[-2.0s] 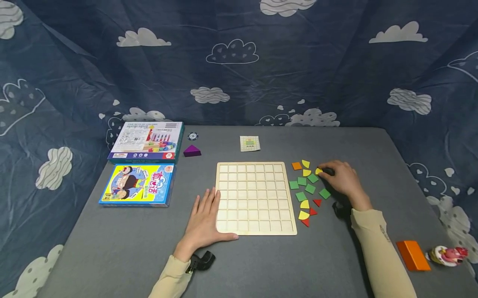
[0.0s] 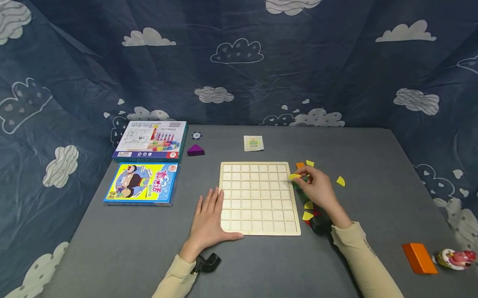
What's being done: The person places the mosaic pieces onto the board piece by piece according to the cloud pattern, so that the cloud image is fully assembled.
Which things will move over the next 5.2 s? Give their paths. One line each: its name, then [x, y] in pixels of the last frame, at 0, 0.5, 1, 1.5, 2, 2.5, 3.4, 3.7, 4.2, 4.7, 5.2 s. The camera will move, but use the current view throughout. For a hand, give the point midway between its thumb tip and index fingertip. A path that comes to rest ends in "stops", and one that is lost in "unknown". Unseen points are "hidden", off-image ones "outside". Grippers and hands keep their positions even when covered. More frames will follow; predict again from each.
yellow quarter-circle mosaic piece: [294, 176] [268, 173] [252, 173] [247, 175] stops
right hand: [301, 176] [275, 173] [259, 172] [255, 174] [253, 175] [254, 175] [254, 175] [257, 174] [287, 164] [304, 164] [307, 165]

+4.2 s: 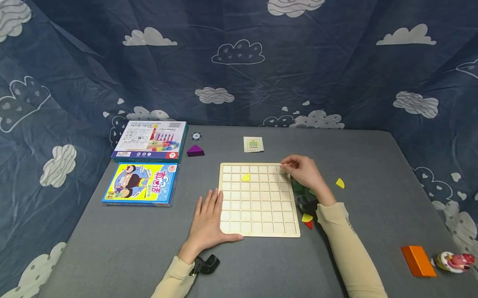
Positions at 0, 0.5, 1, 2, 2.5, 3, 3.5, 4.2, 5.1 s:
orange square mosaic piece: [300, 167] [300, 167] [300, 168] [300, 171] [282, 173] [262, 176] [256, 175] stops
right hand: [287, 165] [304, 165] [306, 167] [306, 171] [287, 174] [269, 176] [263, 174] stops

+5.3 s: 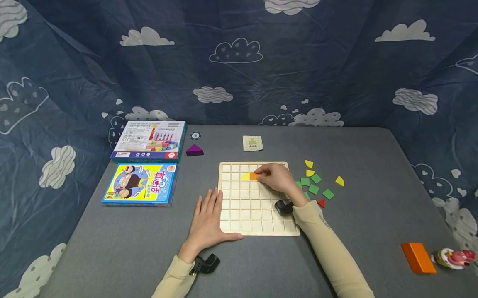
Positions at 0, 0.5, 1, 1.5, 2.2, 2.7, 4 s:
yellow quarter-circle mosaic piece: [340, 180] [340, 180] hidden hidden [339, 179] [339, 179] [310, 171]
right hand: [263, 175] [285, 174] [326, 170] [346, 175] [344, 179] [344, 179] [315, 172]

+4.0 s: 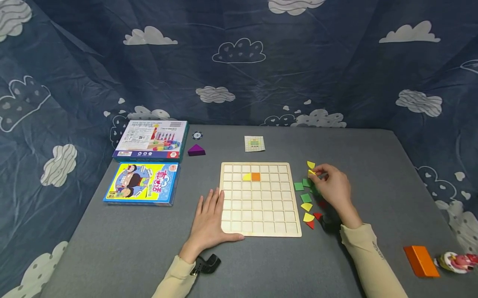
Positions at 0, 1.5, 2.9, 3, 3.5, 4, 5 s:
yellow quarter-circle mosaic piece: [312, 172] [264, 176] stops
right hand: [318, 173] [272, 175] [273, 177] [274, 177] [283, 176] [311, 166] [317, 165]

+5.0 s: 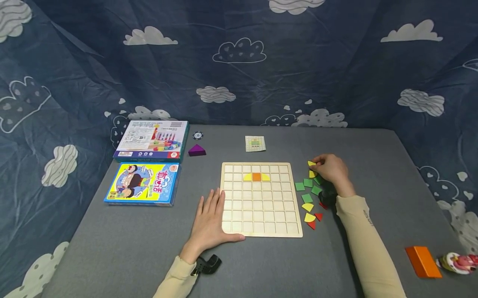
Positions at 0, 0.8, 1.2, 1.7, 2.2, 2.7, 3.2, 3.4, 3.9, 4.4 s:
yellow quarter-circle mosaic piece: [311, 163] [311, 164] [299, 166] [265, 176] [246, 181] [239, 183] stops
right hand: [318, 165] [317, 165] [302, 166] [271, 178] [252, 182] [246, 183] [246, 184] [246, 182] [247, 183] [253, 183]

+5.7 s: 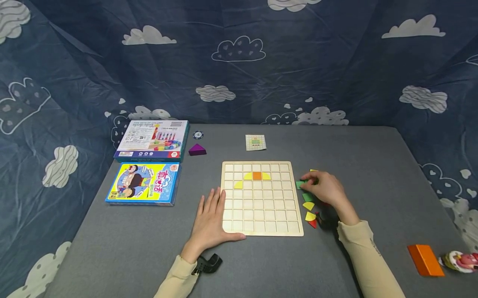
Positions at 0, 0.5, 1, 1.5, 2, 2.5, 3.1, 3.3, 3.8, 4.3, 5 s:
green square mosaic piece: [300, 185] [301, 184] [302, 185] [302, 184] [282, 185] [260, 184] [250, 185] stops
right hand: [307, 181] [306, 184] [309, 185] [310, 183] [290, 185] [269, 183] [258, 181] stops

